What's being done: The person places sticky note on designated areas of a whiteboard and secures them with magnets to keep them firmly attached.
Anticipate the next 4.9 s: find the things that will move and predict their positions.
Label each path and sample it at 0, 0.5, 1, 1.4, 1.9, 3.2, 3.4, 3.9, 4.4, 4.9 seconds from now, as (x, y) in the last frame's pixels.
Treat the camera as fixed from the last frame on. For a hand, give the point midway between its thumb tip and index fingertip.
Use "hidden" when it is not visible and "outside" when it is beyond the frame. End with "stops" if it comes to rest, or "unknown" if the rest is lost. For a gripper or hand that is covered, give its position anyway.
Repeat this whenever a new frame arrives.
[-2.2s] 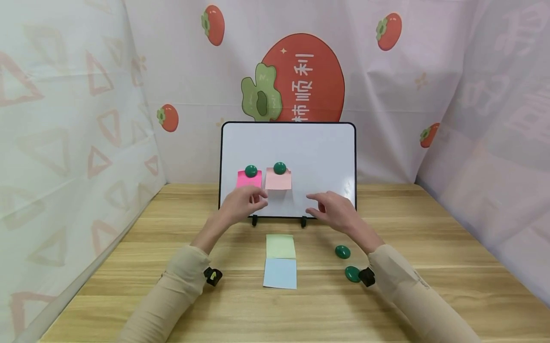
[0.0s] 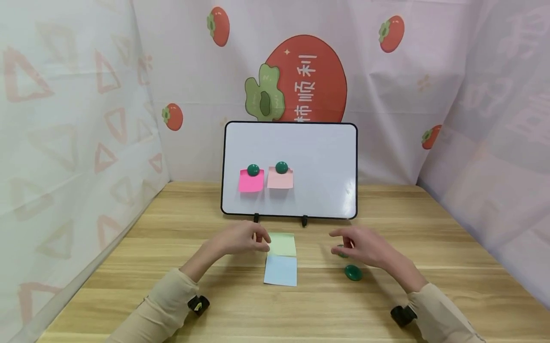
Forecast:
light blue sticky note: (281, 271) (281, 271) (281, 273) (280, 278) (278, 280) (280, 273) (283, 270) (289, 259) (291, 250) (280, 236)
left hand: (268, 249) (270, 261) (269, 268) (267, 269) (264, 273) (261, 274) (263, 273) (270, 267) (275, 260) (268, 245)
right hand: (332, 245) (337, 255) (343, 264) (349, 270) (353, 275) stops

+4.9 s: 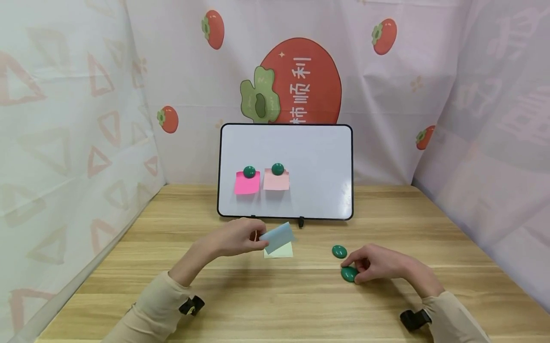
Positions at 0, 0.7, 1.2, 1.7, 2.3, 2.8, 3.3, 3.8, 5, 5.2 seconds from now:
light blue sticky note: (277, 237) (287, 230) (304, 256) (303, 257) (303, 256) (306, 247) (311, 231) (309, 203) (303, 178) (303, 177)
round green magnet: (350, 274) (349, 274) (328, 266) (326, 270) (326, 272) (327, 266) stops
left hand: (264, 246) (272, 242) (285, 263) (288, 261) (291, 257) (294, 245) (299, 223) (299, 199) (296, 173) (296, 171)
right hand: (350, 276) (348, 275) (329, 270) (328, 274) (327, 276) (327, 270) stops

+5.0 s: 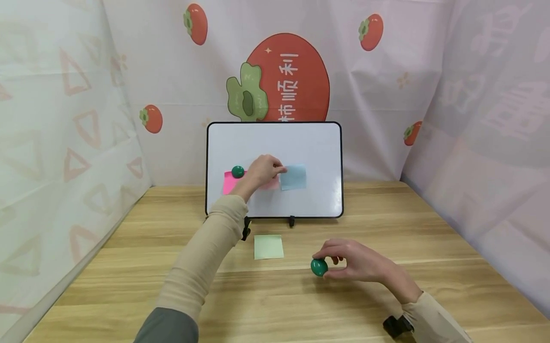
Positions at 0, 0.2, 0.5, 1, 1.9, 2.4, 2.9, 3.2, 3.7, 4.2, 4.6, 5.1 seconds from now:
round green magnet: (319, 267) (318, 267) (317, 264) (314, 246) (297, 192) (296, 172) (293, 168) stops
left hand: (285, 172) (285, 170) (284, 171) (284, 169) (284, 169) (284, 169) (284, 168) (284, 168) (283, 168) (283, 165) (281, 174) (273, 199)
right hand: (318, 270) (319, 269) (318, 268) (314, 251) (298, 196) (296, 175) (294, 169) (293, 168) (293, 168) (295, 171) (300, 183) (308, 207)

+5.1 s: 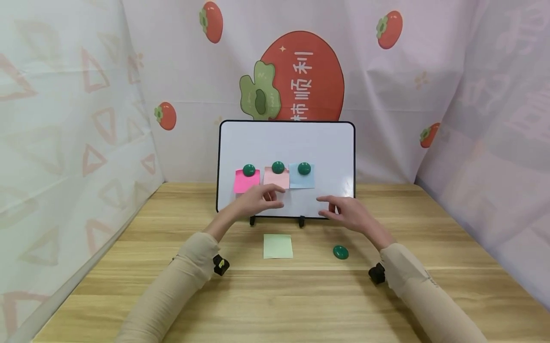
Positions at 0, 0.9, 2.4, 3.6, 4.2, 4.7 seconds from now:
light green sticky note: (278, 246) (278, 246) (276, 248) (279, 250) (291, 233) (310, 214)
left hand: (284, 199) (273, 226) (265, 242) (267, 243) (279, 225) (298, 206)
right hand: (319, 208) (325, 233) (337, 247) stops

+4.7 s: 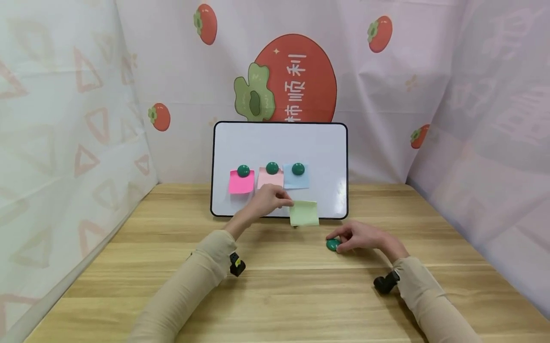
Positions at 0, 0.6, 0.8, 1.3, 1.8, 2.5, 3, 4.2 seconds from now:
light green sticky note: (303, 213) (313, 199) (317, 197) (323, 188) (324, 179) stops
round green magnet: (333, 245) (333, 244) (333, 245) (333, 244) (333, 244) (332, 243) (328, 232) (327, 169)
left hand: (292, 205) (304, 191) (307, 189) (314, 180) (316, 170) stops
right hand: (332, 246) (332, 246) (333, 246) (332, 246) (333, 245) (332, 245) (328, 234) (328, 170)

